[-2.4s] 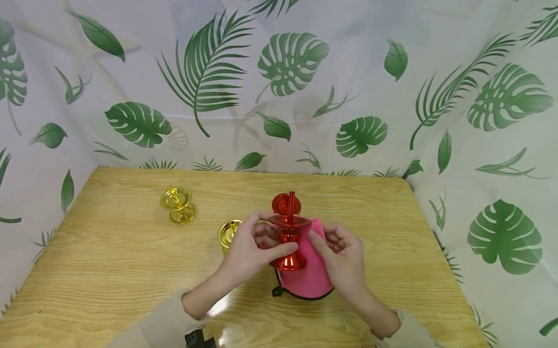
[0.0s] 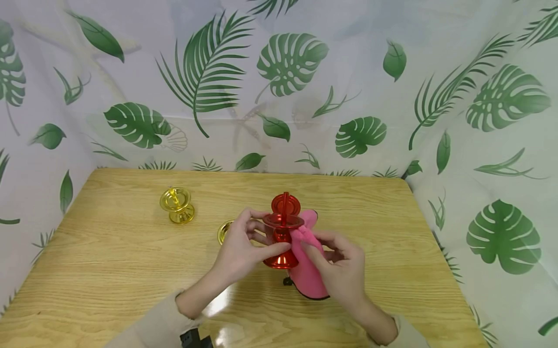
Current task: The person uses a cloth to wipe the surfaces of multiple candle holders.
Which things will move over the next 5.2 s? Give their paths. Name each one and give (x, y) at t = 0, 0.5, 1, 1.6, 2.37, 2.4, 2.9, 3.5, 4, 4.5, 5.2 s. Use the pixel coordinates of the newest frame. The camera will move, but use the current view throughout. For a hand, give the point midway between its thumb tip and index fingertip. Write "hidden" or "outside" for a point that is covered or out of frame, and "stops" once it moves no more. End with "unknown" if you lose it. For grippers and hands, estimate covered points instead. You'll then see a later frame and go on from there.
red candle holder: (282, 237) (285, 238) (286, 239) (283, 238) (283, 238) (283, 238) (278, 239) (233, 199) (226, 189) (232, 197) (238, 201)
pink cloth with black trim: (308, 261) (311, 267) (306, 268) (308, 265) (309, 263) (309, 263) (309, 273) (315, 272) stops
left hand: (288, 226) (291, 229) (291, 227) (290, 226) (290, 227) (290, 227) (284, 225) (242, 193) (236, 183) (243, 191) (247, 195)
right hand: (312, 235) (319, 231) (316, 229) (316, 230) (313, 235) (313, 234) (318, 229) (329, 232) stops

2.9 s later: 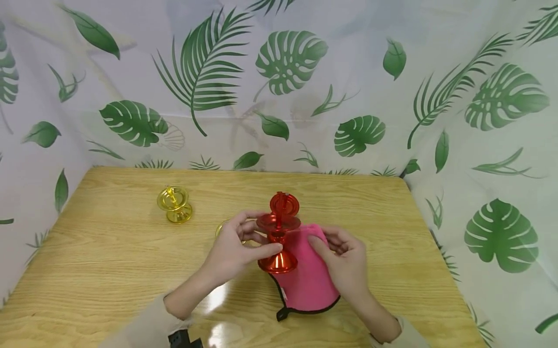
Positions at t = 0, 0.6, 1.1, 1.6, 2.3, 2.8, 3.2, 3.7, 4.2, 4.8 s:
red candle holder: (277, 239) (232, 199) (225, 188) (230, 196) (236, 200) stops
pink cloth with black trim: (308, 273) (314, 272) (318, 273) stops
left hand: (283, 225) (241, 192) (235, 182) (241, 190) (245, 194) (228, 203) (203, 217) (182, 208) (191, 198) (196, 199)
right hand: (317, 229) (328, 231) (331, 233) stops

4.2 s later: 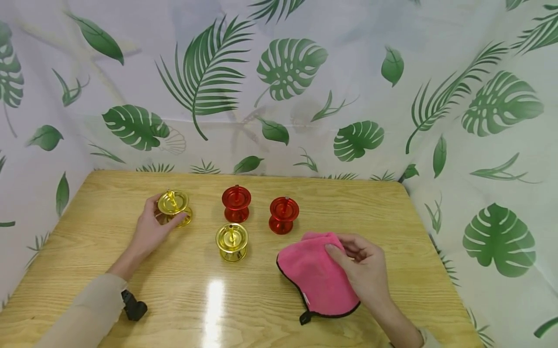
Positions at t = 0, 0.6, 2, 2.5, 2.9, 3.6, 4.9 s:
gold candle holder: (175, 208) (179, 209) (244, 232) (267, 248) (273, 255) (268, 257) (266, 253)
pink cloth with black trim: (318, 275) (319, 275) (305, 267) (312, 276) (317, 280) (297, 242) (295, 249)
left hand: (192, 201) (197, 202) (265, 225) (288, 244) (294, 250) stops
right hand: (332, 236) (334, 236) (316, 227) (312, 232) (301, 238) (289, 256) (289, 253)

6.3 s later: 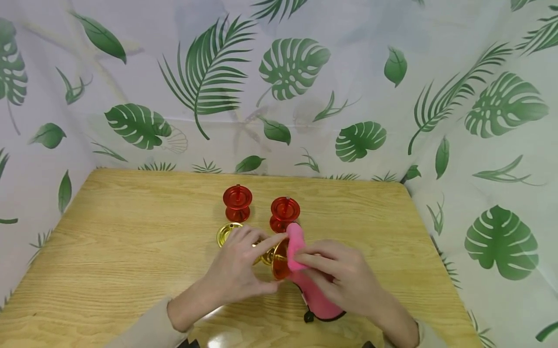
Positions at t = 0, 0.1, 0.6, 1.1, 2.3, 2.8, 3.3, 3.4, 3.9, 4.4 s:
pink cloth with black trim: (310, 280) (309, 280) (310, 279) (315, 272) (306, 277) (305, 288) (304, 287) (306, 287) (310, 283) (301, 300)
right hand: (303, 257) (297, 258) (307, 254) (323, 245) (303, 248) (295, 253) (300, 255) (305, 251) (309, 249) (293, 254)

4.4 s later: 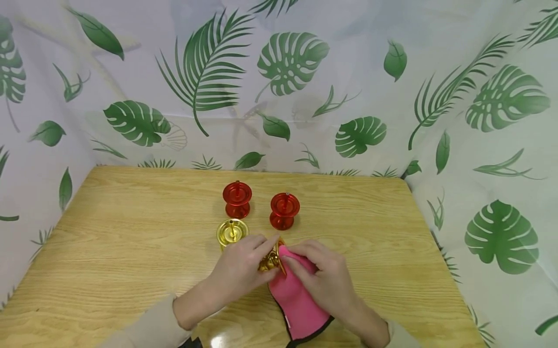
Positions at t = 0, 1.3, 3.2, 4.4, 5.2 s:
gold candle holder: (272, 260) (274, 260) (273, 262) (280, 247) (279, 247)
pink cloth with black trim: (300, 295) (305, 280) (306, 278) (309, 275) (304, 279)
left hand: (289, 247) (291, 246) (290, 247) (289, 233) (289, 232)
right hand: (292, 250) (306, 247) (313, 247) (311, 239) (300, 241)

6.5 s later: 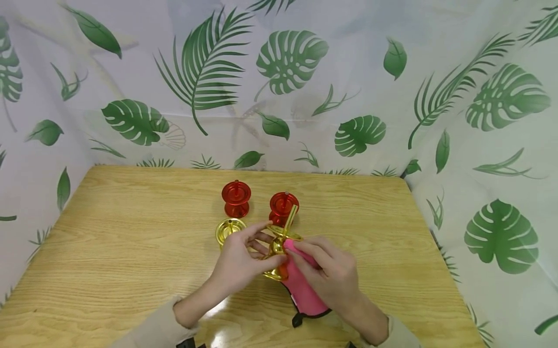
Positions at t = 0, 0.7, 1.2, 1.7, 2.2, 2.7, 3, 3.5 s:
gold candle holder: (278, 247) (275, 244) (273, 247) (281, 257) (290, 264) (289, 271) (287, 271) (277, 262)
pink cloth with black trim: (303, 280) (306, 282) (318, 280) (326, 263) (318, 254) (303, 253) (292, 246) (306, 235)
left hand: (289, 233) (286, 231) (284, 236) (288, 251) (294, 257) (289, 260) (286, 257) (286, 252)
right hand: (299, 243) (312, 249) (327, 240) (329, 227) (314, 229) (306, 249) (305, 256) (305, 260)

